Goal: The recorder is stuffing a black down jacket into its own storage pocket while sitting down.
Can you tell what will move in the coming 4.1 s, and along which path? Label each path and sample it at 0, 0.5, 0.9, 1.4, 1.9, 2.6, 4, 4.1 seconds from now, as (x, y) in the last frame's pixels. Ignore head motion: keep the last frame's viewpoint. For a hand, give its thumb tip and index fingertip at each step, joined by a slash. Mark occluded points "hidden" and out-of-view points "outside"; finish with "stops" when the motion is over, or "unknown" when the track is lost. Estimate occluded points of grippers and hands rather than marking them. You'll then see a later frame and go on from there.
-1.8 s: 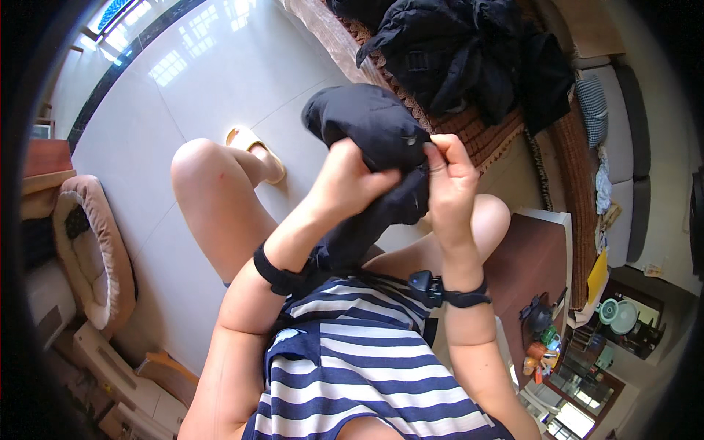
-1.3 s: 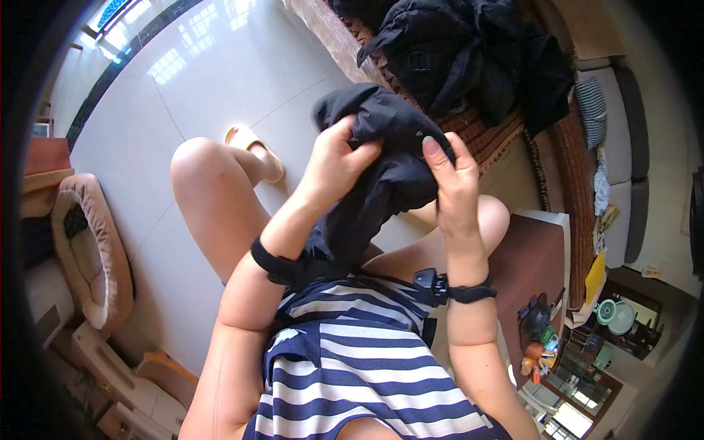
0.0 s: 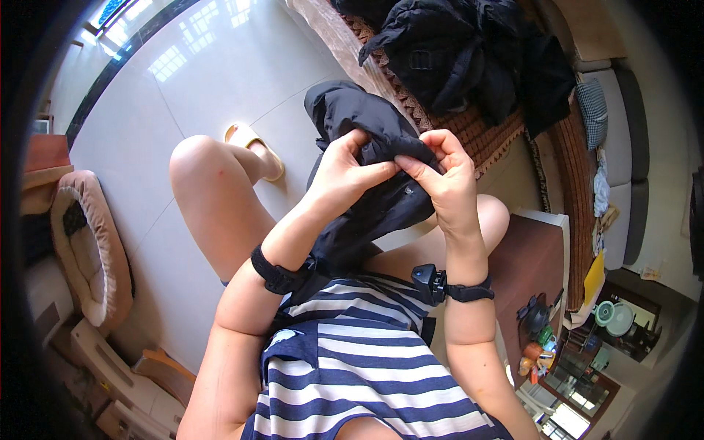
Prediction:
black padded jacket hood: (380, 154) (390, 171) (381, 156) (370, 154) (379, 125) (383, 140) (383, 156) (384, 160)
left hand: (393, 161)/(388, 139) (376, 159)/(381, 157) (388, 163)/(368, 161) (359, 113)/(364, 111) (371, 140)/(381, 129) (398, 175)/(376, 169) (406, 202)/(398, 179) (406, 201)/(399, 180)
right hand: (400, 154)/(410, 140) (439, 137)/(438, 156) (404, 155)/(405, 156) (443, 127)/(448, 118) (428, 126)/(421, 120) (424, 133)/(423, 155) (425, 146)/(425, 149) (421, 147)/(422, 151)

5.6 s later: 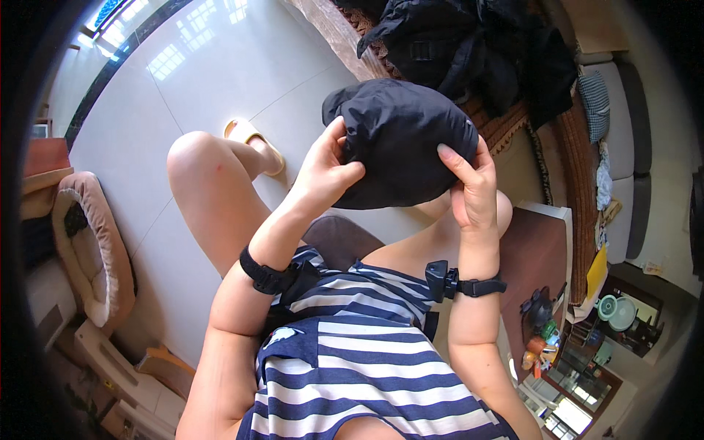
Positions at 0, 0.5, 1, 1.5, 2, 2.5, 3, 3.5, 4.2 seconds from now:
black padded jacket hood: (401, 143) (384, 139) (386, 133) (382, 145) (377, 129) (393, 182) (379, 138) (385, 168) (384, 151)
left hand: (365, 161)/(366, 115) (381, 145)/(374, 127) (371, 155)/(378, 144) (399, 176)/(401, 167) (371, 160)/(373, 161) (388, 169)/(387, 165) (401, 166)/(405, 149) (372, 151)/(371, 144) (389, 167)/(392, 161)
right hand: (444, 143)/(450, 126) (420, 160)/(434, 145) (416, 155)/(422, 151) (418, 158)/(417, 157) (430, 149)/(431, 144) (442, 148)/(443, 152) (421, 160)/(429, 144) (414, 167)/(413, 167) (415, 161)/(414, 158)

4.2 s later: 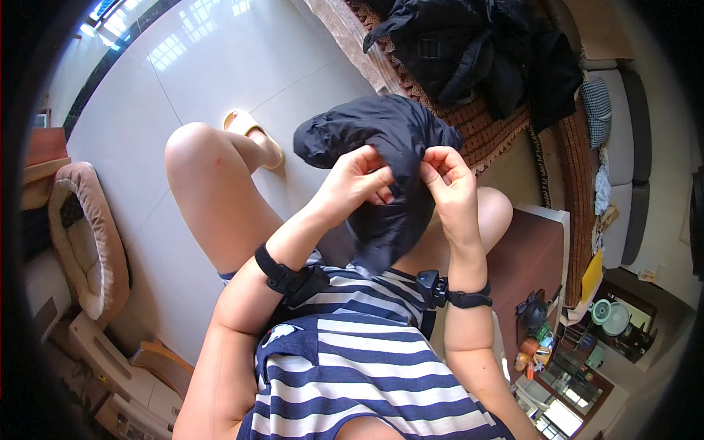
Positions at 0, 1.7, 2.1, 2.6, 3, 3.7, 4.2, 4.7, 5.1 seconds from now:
black padded jacket hood: (387, 148) (380, 170) (410, 153) (392, 148) (369, 144) (351, 116) (402, 117) (403, 115) (431, 134)
left hand: (392, 165)/(395, 158) (374, 121)/(368, 109) (303, 134)/(326, 161) (354, 121)/(358, 119) (346, 103)/(360, 102) (322, 54)/(346, 56) (362, 91)/(382, 83) (309, 71)/(307, 57) (359, 167)/(350, 56)
right hand: (419, 159)/(418, 157) (410, 189)/(427, 148) (474, 135)/(463, 116) (443, 140)/(460, 136) (439, 148)/(450, 141) (373, 156)/(391, 126) (463, 101)/(459, 78) (463, 112)/(461, 91) (506, 74)/(491, 59)

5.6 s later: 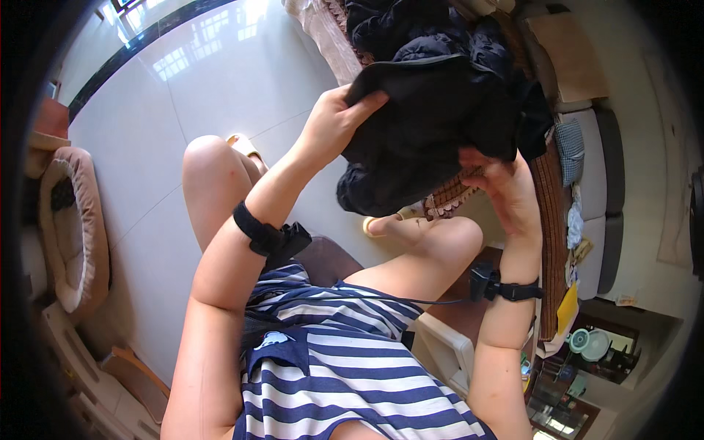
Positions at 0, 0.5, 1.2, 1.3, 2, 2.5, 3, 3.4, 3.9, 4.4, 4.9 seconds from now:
black padded jacket hood: (427, 130) (439, 151) (431, 167) (419, 177) (422, 192) (427, 195) (412, 207) (432, 198) (422, 193) (429, 190) (420, 181)
left hand: (381, 96)/(385, 98) (406, 144)/(399, 123) (430, 143)/(427, 130) (429, 143)/(429, 125) (453, 174)/(445, 156) (429, 178)/(422, 163) (452, 195)/(444, 175) (431, 190)/(426, 166) (418, 161)/(408, 153) (416, 209)/(409, 176) (428, 171)/(428, 157)
right hand: (483, 154)/(480, 133) (501, 164)/(497, 139) (460, 187)/(468, 166) (453, 189)/(457, 176) (472, 160)/(467, 162) (496, 164)/(491, 170) (468, 168)/(473, 175) (488, 167)/(492, 176) (498, 167)/(502, 169) (463, 166)/(465, 169) (452, 185)/(456, 161)

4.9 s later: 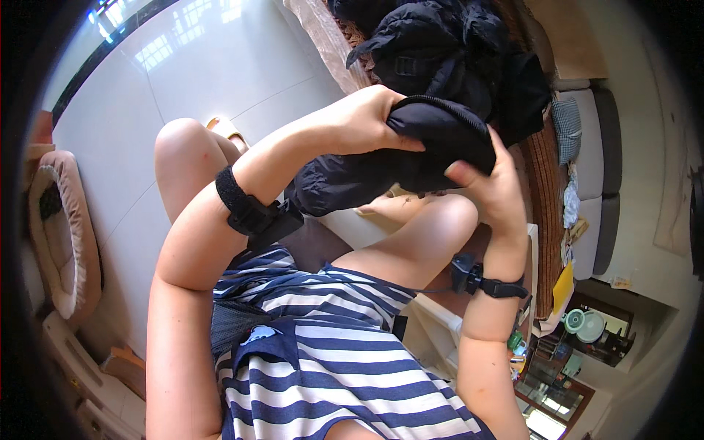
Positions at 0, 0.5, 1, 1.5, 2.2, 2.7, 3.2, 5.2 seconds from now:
black padded jacket hood: (409, 156) (418, 155) (422, 161) (431, 150) (421, 141) (415, 128) (369, 101) (375, 156)
left hand: (418, 145)/(418, 130) (427, 158)/(425, 131) (409, 177)/(414, 145) (418, 169)/(422, 133) (410, 154)/(411, 126) (417, 153)/(412, 131) (401, 122)/(393, 118) (383, 172)/(391, 179)
right hand: (444, 161)/(450, 134) (468, 138)/(459, 128) (509, 127)/(492, 127) (450, 142)/(446, 128) (468, 144)/(455, 129) (471, 146)/(485, 141) (420, 137)/(426, 128) (430, 106)/(426, 106)

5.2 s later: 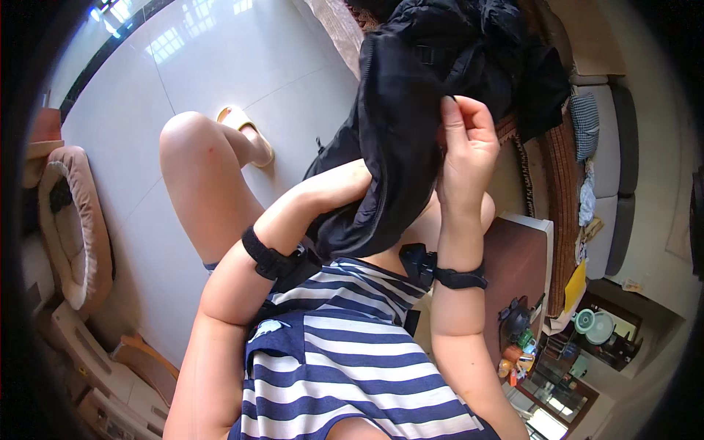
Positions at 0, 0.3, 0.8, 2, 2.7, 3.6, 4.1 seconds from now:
black padded jacket hood: (391, 148) (358, 116) (367, 104) (343, 140) (344, 130) (370, 129) (354, 121)
left hand: (398, 165)/(407, 172) (345, 96)/(394, 109) (400, 151)/(395, 136) (349, 133)/(346, 105) (366, 138)/(368, 114) (391, 152)/(391, 129) (368, 136)/(369, 124)
right hand: (449, 98)/(444, 98) (394, 147)/(415, 118) (437, 107)/(442, 96) (395, 190)/(413, 178) (407, 167)/(414, 168) (427, 151)/(433, 145) (417, 158)/(422, 153)

